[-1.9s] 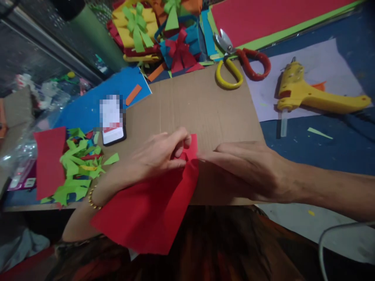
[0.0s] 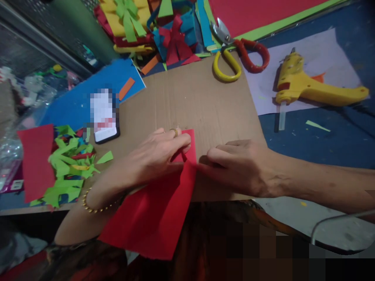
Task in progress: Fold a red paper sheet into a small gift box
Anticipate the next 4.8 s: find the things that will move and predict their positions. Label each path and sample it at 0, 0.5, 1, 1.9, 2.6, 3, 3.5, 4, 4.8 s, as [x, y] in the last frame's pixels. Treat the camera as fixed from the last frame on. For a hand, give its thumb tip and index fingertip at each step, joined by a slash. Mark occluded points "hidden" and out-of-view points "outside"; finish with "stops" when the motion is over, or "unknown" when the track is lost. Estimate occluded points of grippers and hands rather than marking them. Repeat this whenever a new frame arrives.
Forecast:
red paper sheet with folds: [159, 209] [158, 208] [150, 203] [158, 187] [153, 193] [155, 198] [151, 188] [178, 171] [191, 173]
left hand: [181, 153]/[178, 159] [183, 154]/[178, 159] [183, 154]/[179, 159] [188, 151]/[183, 151] [177, 155]/[183, 149] [178, 151]/[171, 156] [180, 151]/[174, 155] [187, 157]/[183, 155] [188, 162]/[194, 140]
right hand: [204, 168]/[211, 170] [203, 170]/[207, 175] [206, 165]/[213, 170] [212, 171]/[210, 170] [207, 171]/[207, 168] [210, 171]/[207, 170] [213, 176]/[210, 175] [225, 233]/[185, 238] [223, 216]/[196, 220]

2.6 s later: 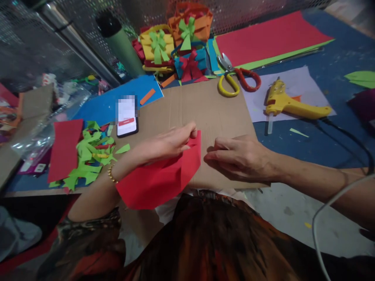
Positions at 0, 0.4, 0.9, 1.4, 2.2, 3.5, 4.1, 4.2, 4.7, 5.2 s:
red paper sheet with folds: [164, 178] [167, 178] [163, 173] [184, 165] [198, 161] [211, 137] [211, 138] [212, 138] [214, 138] [215, 137]
left hand: [186, 148]/[191, 144] [187, 144]/[183, 147] [189, 146]/[184, 148] [193, 153]/[190, 151] [194, 156]/[201, 139] [196, 148]/[177, 121] [191, 149]/[193, 152] [190, 149]/[192, 154] [199, 157]/[198, 155] [197, 158]/[200, 147]
right hand: [211, 160]/[210, 162] [213, 161]/[210, 164] [216, 164]/[213, 165] [224, 205]/[193, 203] [224, 182]/[203, 183] [230, 174]/[214, 163] [228, 156]/[216, 147] [233, 171]/[217, 163] [221, 174]/[211, 168] [219, 174]/[211, 169]

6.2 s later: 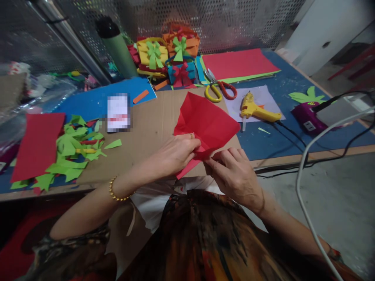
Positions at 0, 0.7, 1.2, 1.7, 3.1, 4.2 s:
red paper sheet with folds: [204, 130] [202, 132] [196, 132] [196, 133] [189, 128] [203, 129]
left hand: [195, 150]/[193, 157] [193, 156]/[192, 162] [190, 163]/[193, 163] [189, 163]/[193, 167] [194, 157]/[188, 161] [185, 150]/[194, 149]
right hand: [210, 165]/[203, 159] [212, 167]/[206, 168] [211, 166]/[208, 167] [221, 164]/[209, 161] [207, 159]/[206, 159] [203, 156]/[210, 142]

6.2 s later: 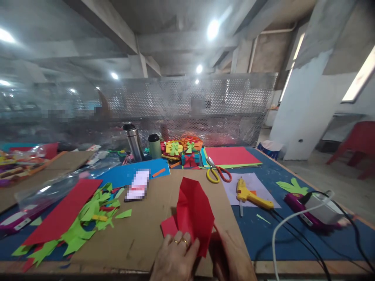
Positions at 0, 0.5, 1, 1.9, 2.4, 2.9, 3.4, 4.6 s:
red paper sheet with folds: [193, 215] [200, 221] [197, 216] [196, 215] [208, 225] [205, 209] [205, 221] [205, 218]
right hand: [215, 249]/[210, 220] [218, 252]/[209, 220] [216, 253]/[209, 221] outside/[184, 275] outside [216, 280]/[211, 240] [215, 272]/[207, 254] [212, 258]/[207, 252]

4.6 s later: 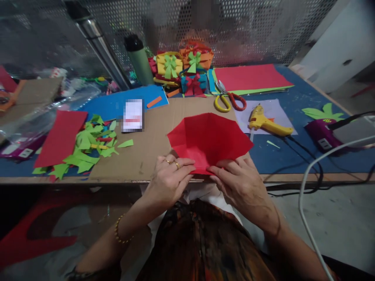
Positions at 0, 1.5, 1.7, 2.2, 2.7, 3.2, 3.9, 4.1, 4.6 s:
red paper sheet with folds: [207, 144] [212, 144] [210, 143] [206, 140] [208, 140] [205, 144] [209, 146] [215, 148] [218, 148]
left hand: [190, 170]/[196, 170] [190, 160]/[196, 149] [189, 160]/[196, 148] [190, 159]/[195, 148] [201, 171]/[204, 159] [205, 178]/[204, 161] [210, 184]/[204, 162] [199, 175]/[197, 155] [184, 179]/[195, 164]
right hand: [213, 173]/[207, 169] [214, 185]/[206, 176] [211, 186]/[204, 174] [209, 181]/[204, 166] [210, 180]/[205, 165] [209, 181]/[204, 164] [210, 181]/[205, 165] [210, 180]/[205, 163] [210, 179]/[203, 162]

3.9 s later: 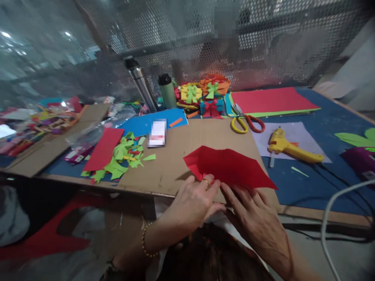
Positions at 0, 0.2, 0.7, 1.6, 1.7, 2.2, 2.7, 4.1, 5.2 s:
red paper sheet with folds: [226, 167] [233, 171] [235, 170] [227, 167] [227, 167] [221, 170] [240, 169] [237, 171] [235, 155]
left hand: [226, 207]/[220, 182] [216, 196]/[214, 176] [200, 198]/[211, 184] [217, 202]/[215, 184] [217, 204]/[215, 183] [215, 202]/[216, 184] [207, 203]/[206, 187] [210, 201]/[208, 182] [214, 201]/[213, 186]
right hand: [227, 204]/[222, 186] [227, 203]/[221, 184] [226, 202]/[219, 183] [222, 204]/[220, 182] [223, 204]/[219, 181] [222, 200]/[217, 182] [227, 201]/[222, 181] [231, 199]/[223, 183] [220, 176]/[217, 172]

